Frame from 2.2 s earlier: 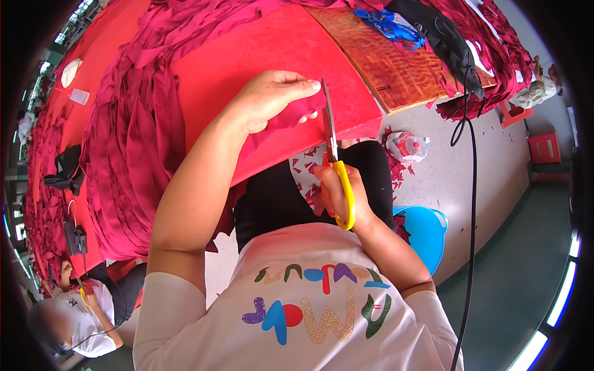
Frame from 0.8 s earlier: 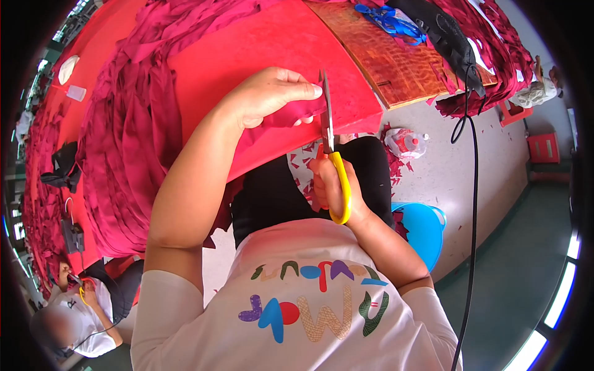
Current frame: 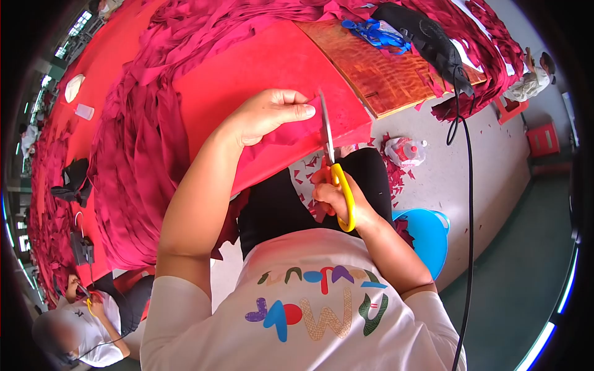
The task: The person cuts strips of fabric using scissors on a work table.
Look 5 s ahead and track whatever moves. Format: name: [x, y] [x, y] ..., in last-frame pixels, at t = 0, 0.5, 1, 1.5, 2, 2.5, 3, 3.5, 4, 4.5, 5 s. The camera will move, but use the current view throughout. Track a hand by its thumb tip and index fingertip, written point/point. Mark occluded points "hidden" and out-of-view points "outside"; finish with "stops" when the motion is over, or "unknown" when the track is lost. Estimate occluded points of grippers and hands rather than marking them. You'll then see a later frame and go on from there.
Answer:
scissors with yellow and orange handles: [332, 162] [336, 159] [330, 155] [328, 156] [327, 155] [330, 160] [340, 83] [378, 104] [423, 123] [409, 129] [400, 136]
crimson fabric strip: [291, 133] [288, 130] [289, 131] [289, 134] [287, 133] [287, 134] [304, 132] [208, 269] hidden hidden hidden
crimson fabric strip: hidden hidden hidden hidden hidden hidden hidden hidden [244, 28] [242, 105] [310, 43]
left hand: [312, 111]/[312, 112] [311, 105]/[311, 109] [312, 113]/[311, 113] [311, 112]/[312, 114] [313, 114]/[312, 116] [311, 115]/[311, 117] [308, 148]/[310, 122] [214, 283]/[210, 268] [234, 30]/[221, 27] [183, 180]/[181, 160] [312, 60]/[302, 43]
right hand: [316, 191]/[315, 184] [324, 178]/[322, 170] [320, 180]/[315, 172] [317, 180]/[312, 174] [315, 176]/[316, 177] [315, 173]/[319, 183] [331, 102]/[358, 98] [383, 118]/[397, 99] [402, 145]/[406, 132] [387, 154]/[393, 144] [377, 161]/[383, 153]

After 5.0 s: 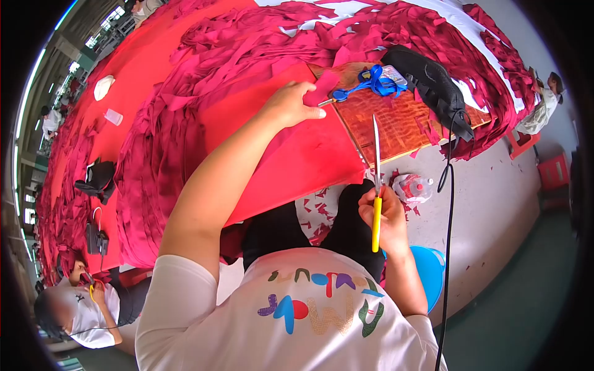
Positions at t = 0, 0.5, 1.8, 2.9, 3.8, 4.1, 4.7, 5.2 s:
scissors with yellow and orange handles: [378, 190] [355, 170] [336, 190] [358, 128] stops
crimson fabric strip: [317, 93] [283, 177] [274, 169] [262, 179] [285, 143] [271, 166] [271, 166] [266, 175]
left hand: [318, 110]/[311, 92] [278, 178]/[287, 172] [297, 147]/[298, 152] [282, 133]/[284, 133] [290, 132]/[291, 134] [283, 134]/[286, 135] [288, 138]/[289, 139] [288, 138]/[290, 139]
right hand: [361, 207]/[368, 200] [338, 192]/[356, 167] [324, 200]/[323, 202] [348, 213]/[299, 161] unknown

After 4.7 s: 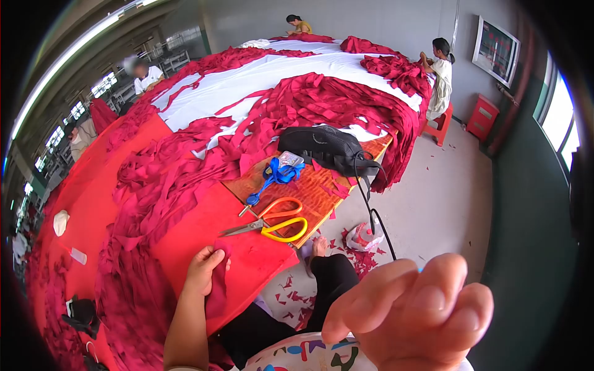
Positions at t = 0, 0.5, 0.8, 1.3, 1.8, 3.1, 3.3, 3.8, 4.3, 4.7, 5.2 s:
scissors with yellow and orange handles: [267, 224] [267, 224] [267, 224] [267, 224] [267, 224] [267, 224] [267, 224] [266, 226] [265, 224] [273, 208] [280, 294]

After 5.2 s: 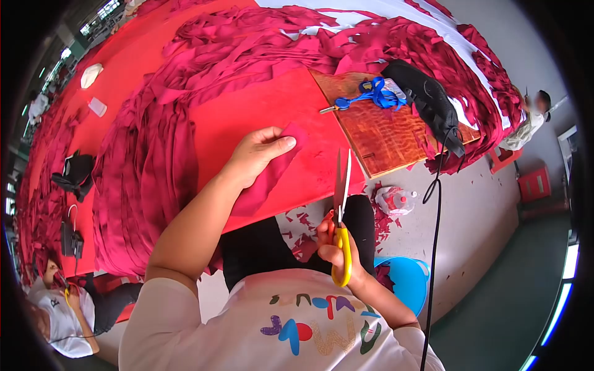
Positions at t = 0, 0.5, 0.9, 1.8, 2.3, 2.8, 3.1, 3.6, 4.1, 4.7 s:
scissors with yellow and orange handles: [340, 224] [356, 219] [327, 129] [332, 219] [317, 212] stops
crimson fabric strip: [269, 176] [274, 177] [265, 190] [268, 180] stops
left hand: [291, 142]/[293, 142] [297, 151]/[300, 151] [303, 163]/[305, 159] [299, 150]/[299, 154] [300, 154]/[302, 154] [301, 160]/[303, 162] [303, 161]/[303, 163] [303, 161]/[302, 164] [302, 158]/[301, 163] [302, 153]/[303, 157]
right hand: [319, 249]/[323, 233] [329, 233]/[337, 213] [309, 148]/[321, 141] [318, 239]/[317, 229] [306, 235]/[304, 224] [303, 234]/[304, 224] [299, 232]/[302, 223] [301, 230]/[302, 233] [300, 224]/[301, 232] [301, 224]/[304, 235]

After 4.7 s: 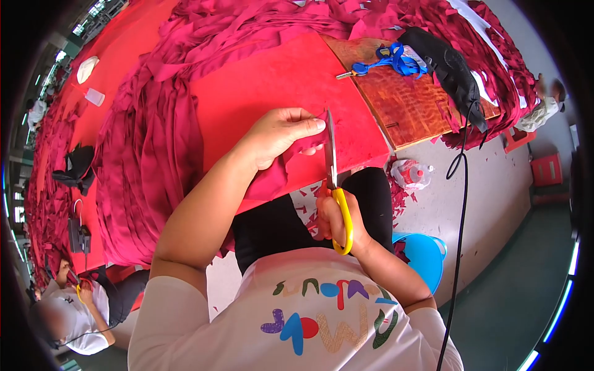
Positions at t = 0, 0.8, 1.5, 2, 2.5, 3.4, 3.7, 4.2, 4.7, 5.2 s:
scissors with yellow and orange handles: [334, 187] [335, 188] [334, 191] [381, 154] [352, 151] [376, 199] [363, 201] [378, 224] [375, 145] [387, 145]
crimson fabric strip: [286, 156] [289, 151] [292, 150] [263, 147] [196, 217] hidden hidden hidden hidden hidden
crimson fabric strip: hidden hidden hidden hidden hidden [282, 76] [255, 112] [294, 41] [322, 155] [301, 145]
left hand: [320, 122]/[321, 126] [321, 118]/[322, 123] [321, 120]/[321, 125] [291, 113]/[290, 116] [202, 239]/[198, 231] [240, 125]/[238, 120] [213, 166]/[201, 152] [305, 55]/[293, 44] [313, 169]/[324, 147] [327, 137]/[323, 136]
right hand: [320, 202]/[323, 213] [322, 201]/[325, 216] [321, 201]/[326, 215] [355, 171]/[377, 171] [365, 161]/[375, 153] [367, 210]/[373, 205] [352, 213]/[361, 210] [358, 238]/[374, 232] [351, 170]/[364, 148] [355, 159]/[369, 164]

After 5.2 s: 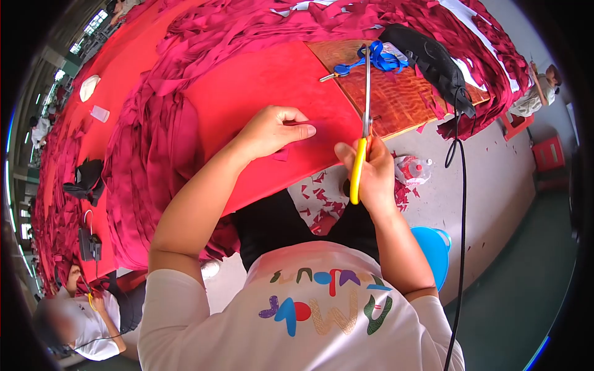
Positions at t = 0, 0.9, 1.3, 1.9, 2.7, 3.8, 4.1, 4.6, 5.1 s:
scissors with yellow and orange handles: [365, 135] [339, 184] [331, 177] [330, 177] [329, 180] stops
left hand: [312, 134]/[309, 134] [307, 115]/[308, 118] [313, 122]/[316, 123] [315, 124]/[316, 125] stops
right hand: [336, 151]/[351, 154] [327, 204]/[327, 196] [320, 200]/[319, 191] [319, 198]/[317, 193] [315, 193]/[318, 204] stops

